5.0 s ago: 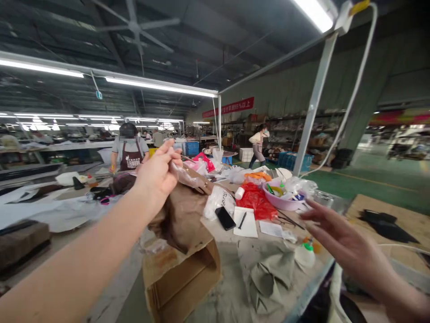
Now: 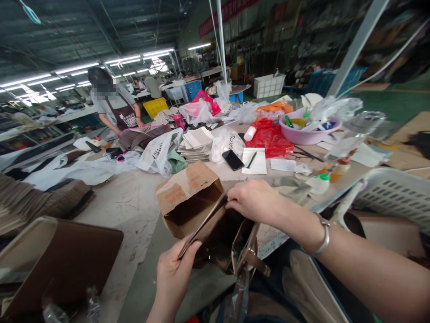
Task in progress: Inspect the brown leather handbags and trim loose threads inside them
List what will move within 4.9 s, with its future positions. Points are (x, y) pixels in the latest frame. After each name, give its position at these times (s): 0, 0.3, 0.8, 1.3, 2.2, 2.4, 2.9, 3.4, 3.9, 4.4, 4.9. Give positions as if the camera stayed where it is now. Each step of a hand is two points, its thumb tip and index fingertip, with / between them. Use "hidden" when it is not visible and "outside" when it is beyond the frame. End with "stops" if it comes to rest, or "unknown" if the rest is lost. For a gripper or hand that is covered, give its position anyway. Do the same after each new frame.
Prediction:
brown leather handbag: (223, 238) (223, 239) (224, 237) (221, 240) (227, 235) (226, 236) (228, 236) (227, 236) (225, 236) (227, 232) (232, 232)
left hand: (198, 244)/(198, 236) (198, 245)/(198, 236) (199, 245)/(199, 238) (200, 251)/(196, 229) (220, 204)/(219, 203) (217, 203)/(216, 205) (216, 202)/(212, 210) (217, 202)/(213, 211) (229, 208)/(227, 191) (227, 193)/(225, 199) (237, 204)/(240, 184)
right hand: (230, 203)/(235, 205) (227, 201)/(235, 202) (225, 200)/(233, 200) (225, 198)/(225, 196) (229, 195)/(231, 193) (232, 199)/(235, 194) (237, 200)/(238, 193) (240, 190)/(240, 194) (238, 188)/(239, 192) (237, 187)/(240, 191) (256, 237)/(280, 194)

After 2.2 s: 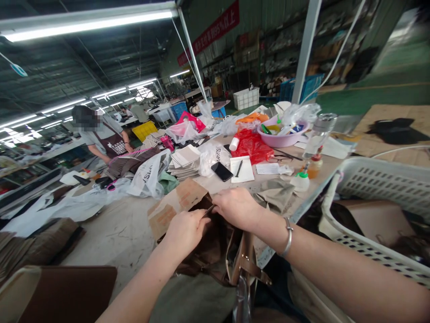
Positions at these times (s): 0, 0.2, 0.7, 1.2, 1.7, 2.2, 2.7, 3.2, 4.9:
brown leather handbag: (218, 249) (217, 251) (218, 251) (217, 251) (216, 251) (218, 247) (220, 246) (219, 245) (249, 240)
left hand: (208, 220)/(208, 218) (206, 219)/(206, 220) (204, 218)/(202, 226) (205, 217)/(203, 227) (217, 222)/(214, 205) (214, 207)/(214, 214) (224, 217)/(225, 196) (223, 201)/(220, 207) (211, 226)/(218, 186)
right hand: (215, 208)/(218, 207) (218, 212)/(221, 206) (222, 213)/(222, 205) (224, 203)/(225, 207) (222, 201)/(225, 204) (220, 200)/(225, 203) (241, 247)/(254, 201) (231, 290)/(238, 230) (257, 198)/(249, 192)

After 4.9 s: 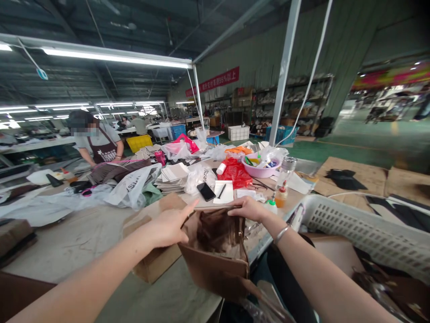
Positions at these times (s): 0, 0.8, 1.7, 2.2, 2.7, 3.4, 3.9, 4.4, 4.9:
left hand: (186, 234)/(199, 199) (214, 214)/(210, 219) (214, 216)/(209, 221) (213, 213)/(209, 219) (212, 214)/(207, 220) (213, 213)/(208, 218) (213, 216)/(206, 220) (204, 212)/(200, 217) (204, 211)/(199, 216)
right hand: (229, 214)/(223, 209) (237, 231)/(229, 214) (234, 218)/(227, 213) (228, 226)/(223, 211) (227, 216)/(225, 214) (226, 213)/(228, 214) (218, 213)/(218, 215) (219, 213)/(222, 217) (219, 214)/(223, 220)

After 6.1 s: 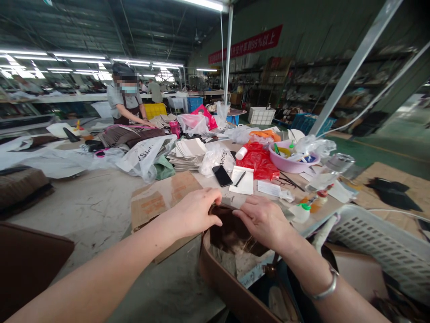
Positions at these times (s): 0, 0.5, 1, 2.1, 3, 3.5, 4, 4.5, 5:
brown leather handbag: (239, 265) (237, 267) (227, 257) (227, 259) (226, 256) (227, 255) (231, 250) (226, 258) (228, 256)
left hand: (219, 224)/(219, 208) (209, 218)/(216, 212) (214, 206)/(216, 201) (218, 198)/(213, 201) (215, 195)/(217, 196) (214, 194)/(217, 196) (205, 214)/(210, 194) (215, 208)/(218, 198) (211, 204)/(215, 197)
right hand: (237, 212)/(244, 219) (238, 215)/(245, 221) (241, 211)/(248, 218) (241, 207)/(247, 215) (229, 202)/(237, 209) (222, 201)/(223, 198) (226, 196)/(230, 200) (227, 201)/(231, 206) (227, 200)/(231, 206)

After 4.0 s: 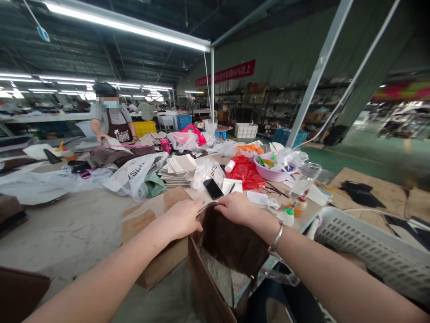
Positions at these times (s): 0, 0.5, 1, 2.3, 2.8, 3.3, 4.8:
brown leather handbag: (225, 260) (221, 269) (222, 267) (220, 272) (225, 272) (224, 271) (217, 265)
left hand: (199, 227)/(202, 207) (207, 220)/(209, 210) (204, 216)/(207, 210) (207, 212)/(210, 212) (209, 210)/(211, 212) (207, 212)/(211, 211) (195, 222)/(195, 214)

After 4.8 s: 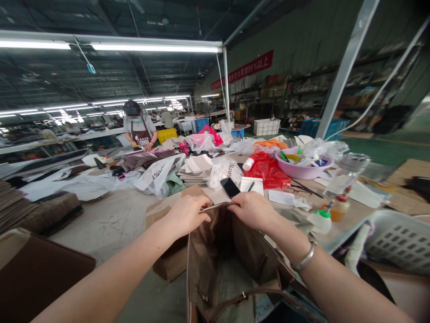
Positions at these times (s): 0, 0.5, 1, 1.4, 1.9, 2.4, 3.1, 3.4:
brown leather handbag: (232, 265) (221, 263) (220, 265) (219, 268) (221, 269) (222, 270) (221, 268) (220, 266)
left hand: (209, 218)/(208, 210) (209, 219)/(212, 207) (212, 225)/(211, 212) (211, 217)/(210, 216) (213, 218)/(211, 220) (212, 223)/(212, 229) (210, 220)/(209, 223) (210, 216)/(207, 219)
right hand: (231, 206)/(235, 212) (233, 211)/(240, 221) (226, 212)/(227, 214) (225, 212)/(228, 215) (227, 211)/(229, 214) (228, 215)/(232, 221) (231, 214)/(232, 216) (230, 211)/(231, 211)

